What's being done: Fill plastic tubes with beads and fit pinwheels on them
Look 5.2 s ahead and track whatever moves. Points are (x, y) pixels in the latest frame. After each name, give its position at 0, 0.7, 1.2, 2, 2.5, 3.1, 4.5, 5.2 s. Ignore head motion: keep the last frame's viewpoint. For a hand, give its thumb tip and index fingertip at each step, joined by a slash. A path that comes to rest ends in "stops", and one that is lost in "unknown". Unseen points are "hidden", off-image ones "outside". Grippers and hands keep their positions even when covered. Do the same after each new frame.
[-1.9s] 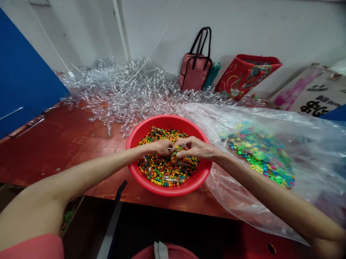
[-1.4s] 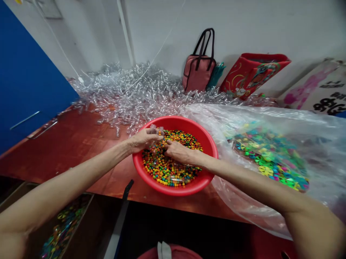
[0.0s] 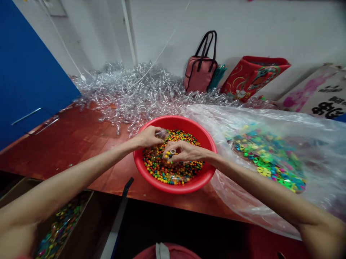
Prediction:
bunch of clear plastic tubes: hidden (159, 131) (155, 129) (155, 132) (153, 132) (148, 128) (179, 149) (156, 132)
bunch of clear plastic tubes: (170, 154) (173, 146) (174, 153) (181, 147) (170, 150) (167, 149) (186, 145) (160, 157)
right hand: (168, 163)/(165, 161) (174, 150)/(175, 154) (173, 159)/(170, 154) (179, 150)/(183, 148) (172, 147)/(173, 149) (165, 153)/(165, 154) (188, 145)/(184, 143) (165, 162)/(165, 171)

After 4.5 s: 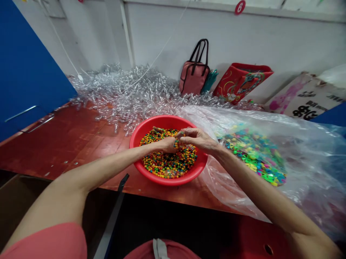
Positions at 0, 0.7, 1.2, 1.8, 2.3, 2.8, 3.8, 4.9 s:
bunch of clear plastic tubes: (174, 146) (151, 129) (173, 137) (167, 123) (163, 122) (155, 135) (153, 132) (161, 133)
bunch of clear plastic tubes: (179, 140) (155, 153) (181, 146) (185, 136) (166, 146) (166, 151) (171, 142) (184, 134)
left hand: (177, 151)/(178, 147) (156, 135)/(156, 132) (178, 145)/(179, 143) (173, 127)/(171, 126) (170, 125)/(167, 124) (156, 142)/(156, 138) (158, 140)/(159, 136) (163, 140)/(164, 138)
right hand: (181, 140)/(177, 139) (160, 158)/(160, 166) (181, 151)/(177, 149) (182, 139)/(180, 137) (167, 146)/(168, 149) (167, 156)/(169, 159) (167, 149)/(164, 146) (182, 141)/(180, 140)

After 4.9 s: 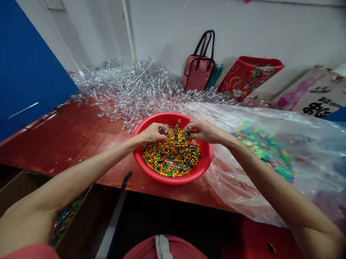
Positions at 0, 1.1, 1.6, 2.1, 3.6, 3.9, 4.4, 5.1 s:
bunch of clear plastic tubes: (164, 130) (144, 123) (143, 123) (144, 123) (140, 122) stops
bunch of clear plastic tubes: (188, 132) (162, 146) (164, 147) (161, 150) (173, 124) (162, 130) (154, 148) (159, 131)
left hand: (166, 138)/(166, 136) (151, 127)/(150, 124) (151, 127)/(150, 124) (151, 126)/(149, 123) (150, 125)/(147, 121) stops
right hand: (185, 139)/(183, 138) (160, 153)/(161, 151) (168, 151)/(169, 152) (163, 153)/(162, 153) (168, 124)/(169, 122) (159, 131)/(163, 131) (154, 152)/(154, 154) (156, 134)/(158, 133)

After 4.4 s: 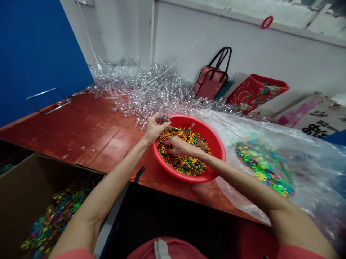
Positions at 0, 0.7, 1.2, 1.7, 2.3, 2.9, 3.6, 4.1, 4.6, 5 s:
bunch of clear plastic tubes: (162, 119) (160, 119) (161, 119) (161, 119) (187, 140) (185, 138) (185, 147) (176, 147) (190, 138) (175, 133)
bunch of clear plastic tubes: (168, 147) (174, 131) (200, 137) (197, 145) (193, 146) (195, 141) (198, 155) (181, 157) (194, 152) (179, 159)
left hand: (171, 123)/(167, 119) (171, 123)/(166, 118) (171, 123)/(167, 118) (171, 123)/(167, 118) (194, 151)/(191, 145) (192, 148)/(193, 145) (187, 156)/(186, 154) (170, 153)/(173, 153) (197, 145)/(196, 140) (176, 142)/(177, 140)
right hand: (168, 150)/(167, 152) (171, 133)/(173, 132) (201, 134)/(201, 136) (202, 148)/(195, 148) (193, 145)/(191, 146) (192, 144)/(188, 141) (202, 158)/(200, 161) (185, 167)/(180, 167) (196, 155)/(193, 158) (181, 166)/(175, 167)

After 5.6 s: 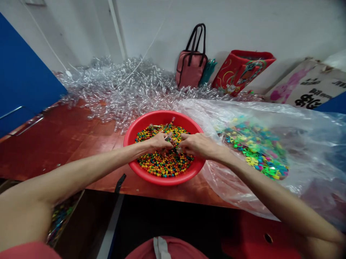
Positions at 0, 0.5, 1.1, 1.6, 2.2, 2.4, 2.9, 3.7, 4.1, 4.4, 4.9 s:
bunch of clear plastic tubes: (169, 140) (149, 133) (170, 140) (143, 128) (149, 129) (160, 129) (156, 132) (163, 144) (162, 151) (162, 143) (159, 145)
bunch of clear plastic tubes: (181, 148) (160, 157) (180, 144) (163, 151) (172, 128) (172, 128) (178, 128) (180, 147) (172, 159) (181, 137) (169, 159)
left hand: (174, 148)/(173, 144) (149, 146)/(151, 142) (175, 149)/(174, 145) (153, 136)/(152, 132) (160, 137)/(160, 131) (171, 138)/(170, 133) (168, 136)/(165, 134) (163, 154)/(165, 152) (157, 156)/(157, 156) (163, 152)/(165, 151) (154, 151)/(155, 152)
right hand: (180, 150)/(179, 152) (162, 166)/(158, 166) (178, 151)/(176, 149) (161, 157)/(158, 155) (168, 132)/(167, 130) (171, 132)/(169, 130) (177, 128)/(178, 128) (185, 148)/(185, 152) (176, 164)/(171, 166) (179, 142)/(176, 140) (172, 164)/(169, 166)

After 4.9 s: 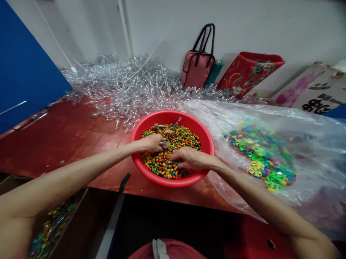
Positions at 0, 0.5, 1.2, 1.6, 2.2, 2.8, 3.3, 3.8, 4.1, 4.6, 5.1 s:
bunch of clear plastic tubes: (164, 145) (165, 146) (166, 147) (164, 132) (161, 134) (161, 143) (170, 140) (164, 132) (161, 131) (156, 131) (182, 148)
bunch of clear plastic tubes: (174, 160) (176, 158) (174, 156) (177, 149) (182, 142) (167, 160) (193, 122) (180, 130) (181, 128) (164, 160) (192, 131)
right hand: (177, 165)/(174, 167) (178, 161)/(173, 162) (179, 159)/(179, 164) (176, 159)/(175, 154) (178, 147)/(178, 143) (172, 165)/(170, 170) (192, 126)/(189, 124) (179, 130)/(182, 132) (181, 132)/(180, 132) (167, 166)/(164, 169) (188, 135)/(189, 134)

